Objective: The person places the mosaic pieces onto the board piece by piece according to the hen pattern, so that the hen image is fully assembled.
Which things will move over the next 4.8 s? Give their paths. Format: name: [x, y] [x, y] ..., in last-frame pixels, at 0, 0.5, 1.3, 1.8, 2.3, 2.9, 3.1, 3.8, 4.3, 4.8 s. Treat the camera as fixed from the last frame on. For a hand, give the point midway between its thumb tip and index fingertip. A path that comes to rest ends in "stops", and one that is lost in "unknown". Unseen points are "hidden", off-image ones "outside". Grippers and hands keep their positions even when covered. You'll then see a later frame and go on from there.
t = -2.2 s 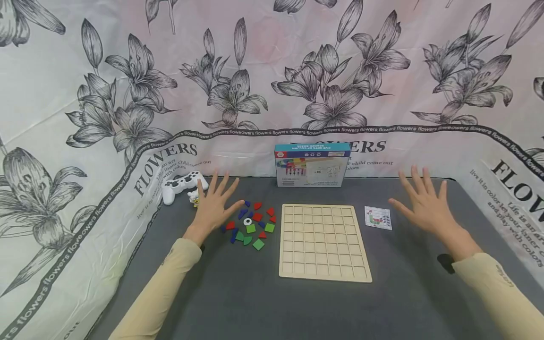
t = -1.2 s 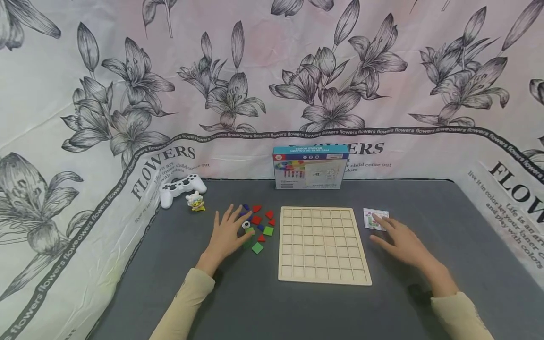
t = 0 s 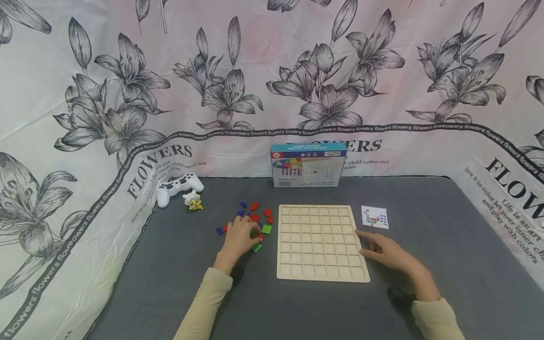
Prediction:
red triangle mosaic piece: [260, 237] [265, 232] [284, 226] stops
red quarter-circle mosaic piece: [254, 206] [254, 206] [254, 206] [254, 206] [254, 206] [255, 206] [255, 206] [256, 206] [263, 205] [276, 211]
left hand: [266, 237] [274, 235] [290, 227] [295, 226] [293, 226] [276, 214] [269, 211] [261, 206] [270, 206] [282, 211]

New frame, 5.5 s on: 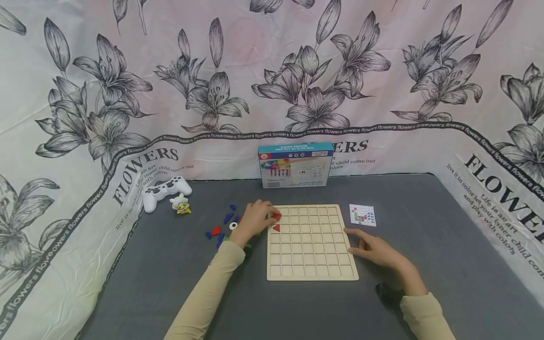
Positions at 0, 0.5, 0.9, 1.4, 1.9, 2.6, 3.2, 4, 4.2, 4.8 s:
left hand: [283, 217] [285, 215] [285, 216] [285, 215] [287, 216] [290, 218] [290, 218] [282, 218] [273, 217] [248, 223]

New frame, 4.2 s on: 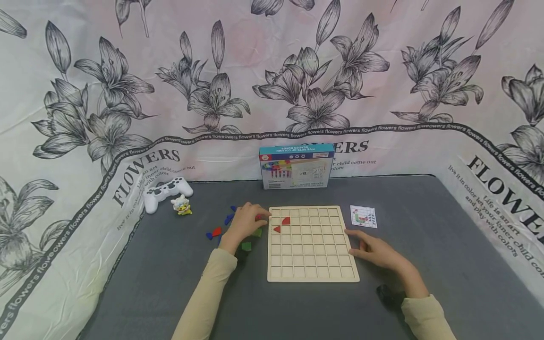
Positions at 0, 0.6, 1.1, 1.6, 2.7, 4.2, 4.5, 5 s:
white round eye mosaic piece: [234, 227] [233, 227] [233, 227] [233, 227] [262, 227] [286, 229] stops
left hand: [274, 218] [249, 224] [240, 227] [238, 228] [267, 228] [289, 229] [288, 229] [275, 228]

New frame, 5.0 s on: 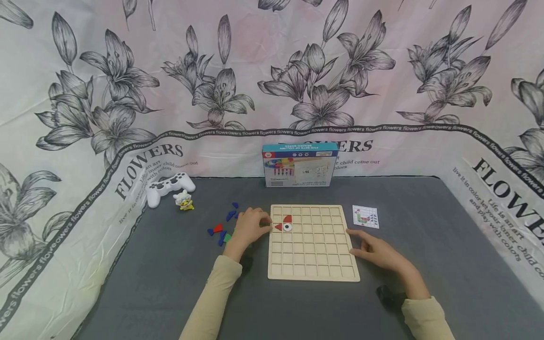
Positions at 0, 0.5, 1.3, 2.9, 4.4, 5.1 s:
light green square mosaic piece: hidden hidden [239, 231] [286, 236] stops
light green square mosaic piece: [258, 229] [258, 229] [258, 229] hidden [258, 229] [273, 232]
left hand: [276, 226] [255, 226] [248, 229] [295, 235] [265, 228] [279, 232]

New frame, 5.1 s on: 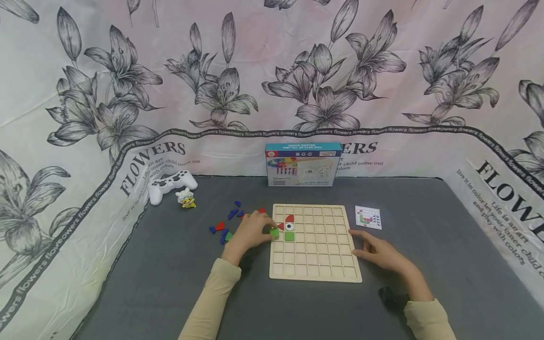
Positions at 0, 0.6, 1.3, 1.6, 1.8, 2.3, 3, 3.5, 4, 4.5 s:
light green square mosaic piece: [275, 232] [286, 242] [290, 247] stops
green quarter-circle mosaic piece: [237, 242] [237, 242] [237, 242] [237, 242] [237, 242] [238, 241] [240, 241] [252, 243] [268, 248] [284, 254]
left hand: [281, 233] [292, 242] [297, 248] [293, 245] [284, 245] [258, 241] [247, 241] [260, 242] [276, 248] [290, 255]

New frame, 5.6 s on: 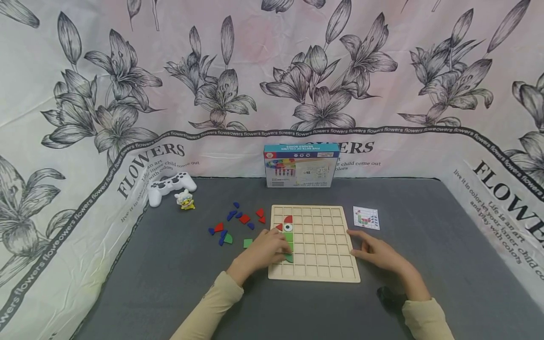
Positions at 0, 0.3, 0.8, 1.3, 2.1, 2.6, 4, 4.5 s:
green square mosaic piece: [248, 243] [248, 243] [248, 243] [248, 243] [254, 244] [272, 249] [299, 258] [299, 258]
left hand: [293, 255] [291, 254] [268, 247] [255, 245] [261, 244] [278, 249] [304, 259] [289, 252]

